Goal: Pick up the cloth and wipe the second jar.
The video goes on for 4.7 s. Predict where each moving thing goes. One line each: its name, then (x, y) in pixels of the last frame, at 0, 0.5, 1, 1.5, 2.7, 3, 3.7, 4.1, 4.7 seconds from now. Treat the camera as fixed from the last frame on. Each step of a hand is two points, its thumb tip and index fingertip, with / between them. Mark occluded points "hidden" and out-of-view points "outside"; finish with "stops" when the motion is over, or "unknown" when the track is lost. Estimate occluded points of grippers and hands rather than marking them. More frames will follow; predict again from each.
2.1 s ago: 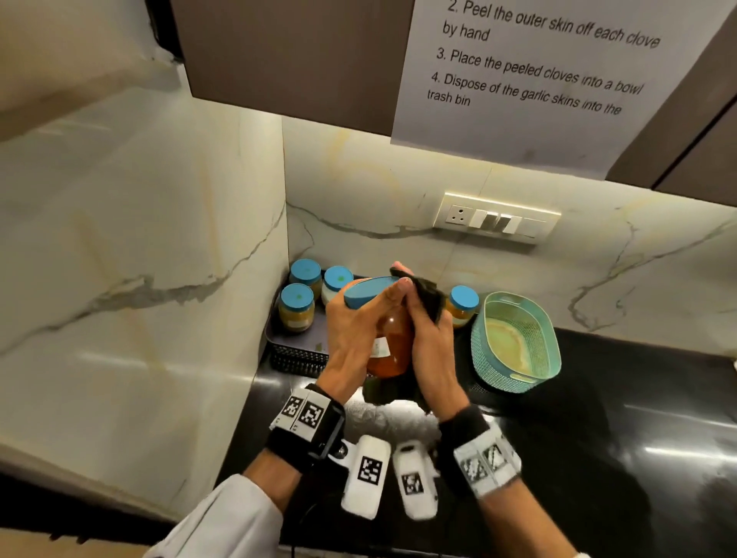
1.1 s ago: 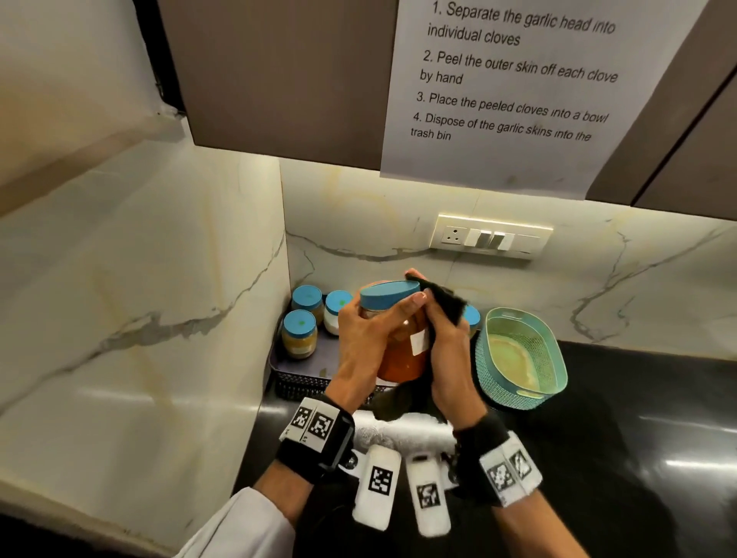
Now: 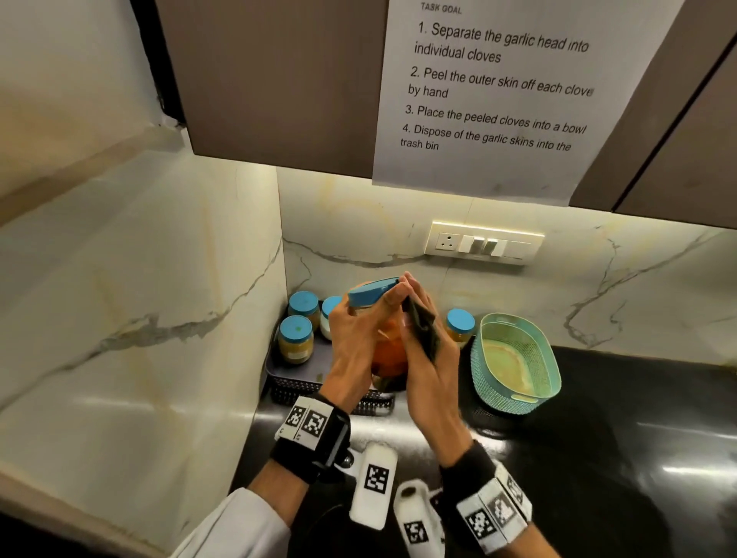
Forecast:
blue-lidded jar of red-orange powder: (383, 331) (390, 335) (379, 331) (398, 320) (408, 310) (401, 317) (411, 321) (406, 321) (418, 314)
dark green cloth: (421, 329) (423, 373) (413, 335) (428, 335) (451, 318) (440, 329) (441, 366) (451, 294) (450, 347)
left hand: (411, 291)/(385, 289) (408, 294)/(396, 305) (404, 290)/(376, 285) (419, 278)/(390, 278) (436, 267)/(409, 259) (436, 268)/(400, 265) (420, 273)/(407, 276) (422, 276)/(413, 280) (432, 267)/(424, 277)
right hand: (403, 317)/(403, 290) (418, 299)/(405, 289) (397, 324)/(398, 288) (423, 293)/(412, 272) (439, 293)/(429, 267) (420, 313)/(426, 270) (436, 272)/(420, 264) (434, 278)/(419, 266) (450, 289)/(443, 270)

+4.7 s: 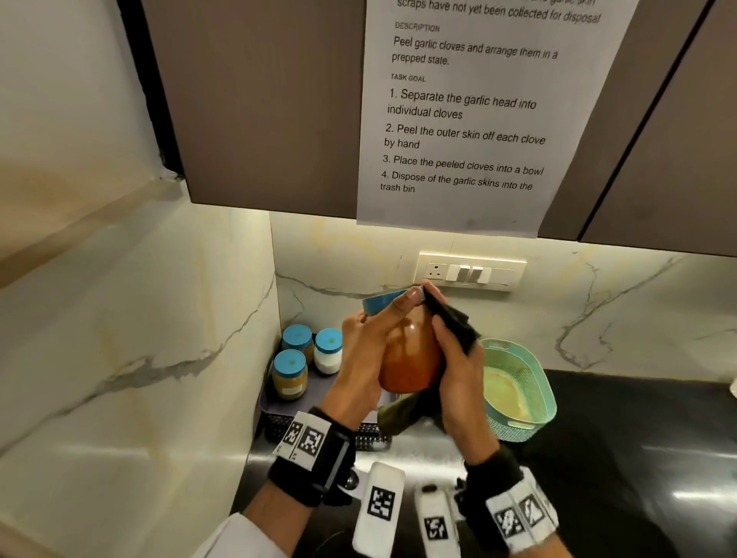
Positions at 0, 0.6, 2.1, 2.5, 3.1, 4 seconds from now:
blue-lidded jar of red-orange powder: (405, 343) (394, 344) (378, 336) (390, 336) (394, 339) (387, 327)
dark green cloth: (438, 374) (421, 381) (412, 332) (422, 330) (423, 373) (392, 395)
left hand: (416, 298)/(410, 307) (416, 302)/(397, 307) (393, 292)/(383, 300) (402, 290)/(392, 301) (400, 299)/(396, 307) (396, 299)/(373, 287)
right hand: (434, 318)/(427, 300) (419, 306)/(404, 295) (399, 320)/(401, 288) (409, 318)/(409, 290) (412, 301)/(399, 287) (411, 303)/(391, 305)

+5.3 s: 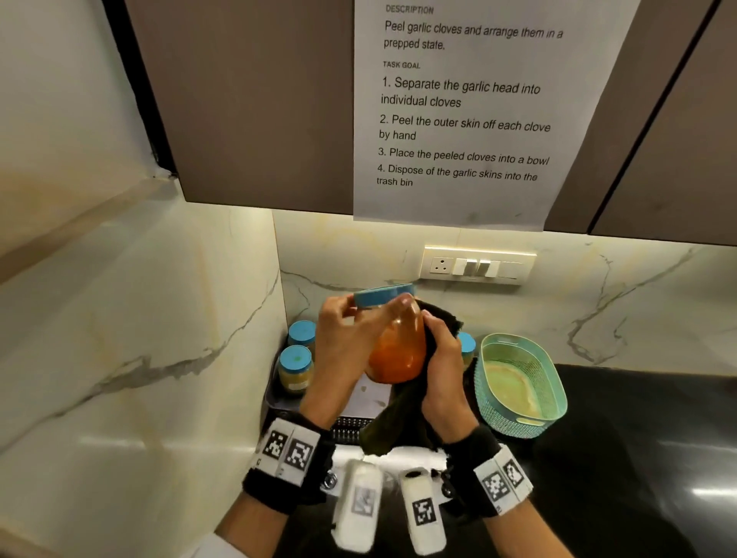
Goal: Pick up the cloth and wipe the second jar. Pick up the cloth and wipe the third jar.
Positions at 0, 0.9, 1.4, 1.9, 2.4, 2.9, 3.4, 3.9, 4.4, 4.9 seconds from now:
blue-lidded jar of red-orange powder: (393, 337) (381, 317) (422, 341) (455, 360) (452, 364) (465, 380) (468, 376) (462, 379) stops
dark green cloth: (409, 403) (390, 392) (421, 417) (473, 427) (504, 424) (545, 433) (542, 425) (487, 403) (417, 405) (430, 406)
blue-lidded jar of yellow-brown powder: (296, 368) (296, 368) (296, 368) (296, 368) (296, 368) (296, 368) (296, 368) (296, 368) (299, 362) (323, 360)
left hand: (413, 296)/(380, 292) (405, 312)/(363, 278) (446, 339)/(412, 308) (472, 371)/(450, 314) (472, 348)/(435, 337) (483, 381)/(456, 355) (489, 376)/(455, 353) (419, 376)/(416, 383) (315, 373)/(288, 355) (341, 364)/(312, 338)
right hand: (420, 310)/(401, 308) (417, 334)/(385, 330) (435, 345)/(407, 346) (469, 367)/(443, 371) (497, 379)/(474, 390) (542, 406)/(521, 405) (541, 397)/(526, 396) (484, 375)/(480, 375) (413, 375)/(415, 372) (426, 380)/(435, 373)

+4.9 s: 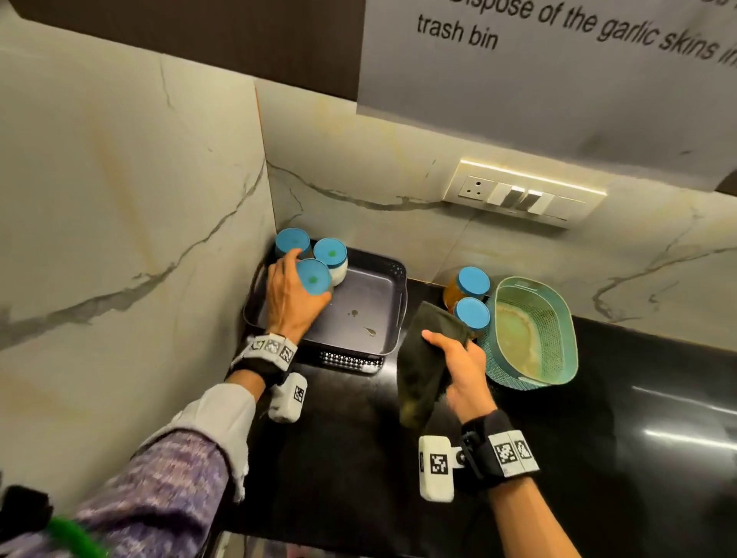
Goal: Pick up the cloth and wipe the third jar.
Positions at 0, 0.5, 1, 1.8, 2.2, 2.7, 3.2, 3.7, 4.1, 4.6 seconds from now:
dark green cloth: (424, 360) (382, 396) (349, 409) (348, 415) (343, 412) (346, 383) (365, 380) (345, 412) (338, 400) (347, 371)
blue-lidded jar of yellow-brown powder: (311, 282) (366, 403) (355, 401) (359, 403) (359, 399) (348, 401) (355, 400) (357, 399) (355, 390) (346, 396)
left hand: (330, 292)/(299, 257) (380, 418)/(360, 369) (370, 428)/(370, 397) (365, 419)/(367, 395) (364, 415)/(365, 395) (359, 407)/(357, 391) (373, 412)/(363, 388) (364, 413)/(363, 394) (356, 406)/(354, 384) (356, 398)/(355, 391)
right hand: (426, 332)/(438, 324) (383, 408)/(379, 391) (361, 427)/(338, 410) (359, 440)/(345, 422) (354, 439)/(339, 421) (350, 402)/(345, 390) (373, 407)/(365, 390) (355, 438)/(343, 421) (346, 428)/(337, 414) (350, 390)/(344, 383)

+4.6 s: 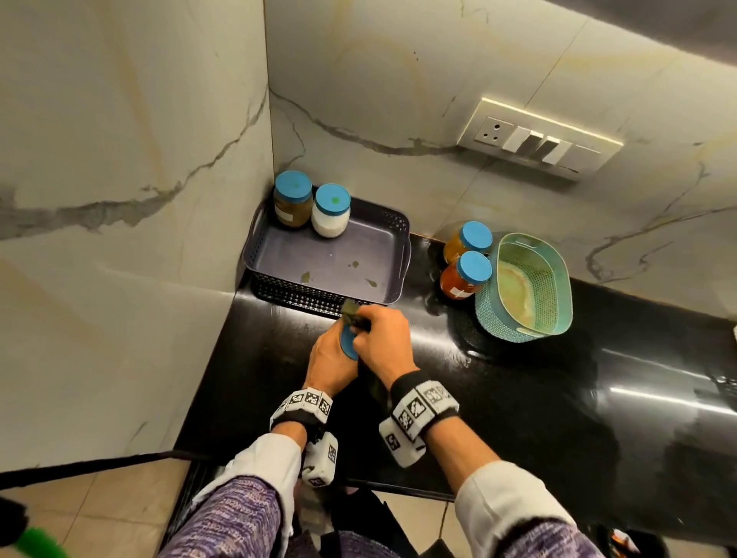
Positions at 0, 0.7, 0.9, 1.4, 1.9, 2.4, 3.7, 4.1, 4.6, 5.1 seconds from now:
dark green cloth: (355, 316) (417, 355) (416, 352) (408, 335) (410, 325) (421, 336) (411, 269) (440, 327) (472, 280) (497, 276)
blue-lidded jar of yellow-brown powder: (350, 343) (381, 320) (382, 317) (375, 301) (382, 289) (392, 283) (371, 270) (416, 264) (413, 257) (448, 244)
left hand: (362, 343)/(361, 337) (404, 275)/(396, 279) (405, 273)/(399, 271) (404, 260)/(391, 243) (413, 240)/(396, 231) (427, 239)/(405, 224) (407, 187)/(404, 208) (444, 200)/(433, 214) (469, 196)/(433, 192) (526, 177)/(460, 166)
right hand: (357, 335)/(352, 328) (420, 292)/(418, 286) (424, 269)/(416, 266) (417, 257)/(398, 246) (423, 253)/(408, 233) (440, 227)/(413, 218) (391, 258)/(403, 206) (462, 217)/(441, 206) (466, 255)/(456, 205) (517, 193)/(493, 167)

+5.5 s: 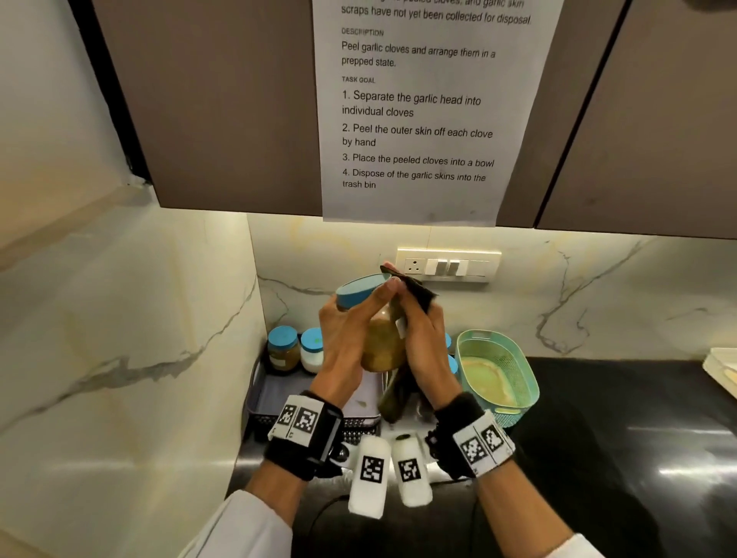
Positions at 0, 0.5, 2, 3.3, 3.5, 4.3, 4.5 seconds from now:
dark green cloth: (403, 362) (399, 326) (396, 358) (403, 369) (389, 358) (384, 386) (381, 343)
blue-lidded jar of yellow-brown powder: (378, 326) (367, 323) (371, 329) (380, 324) (366, 326) (365, 338) (356, 338)
left hand: (395, 283)/(378, 283) (384, 273)/(372, 282) (383, 282)/(373, 289) (396, 281)/(379, 287) (384, 286)/(367, 285) (376, 299)/(366, 296) (372, 294)/(365, 298)
right hand: (403, 281)/(385, 276) (382, 312)/(385, 277) (393, 293)/(382, 276) (401, 286)/(386, 283) (391, 304)/(378, 288) (383, 289)/(366, 283) (370, 321)/(372, 292)

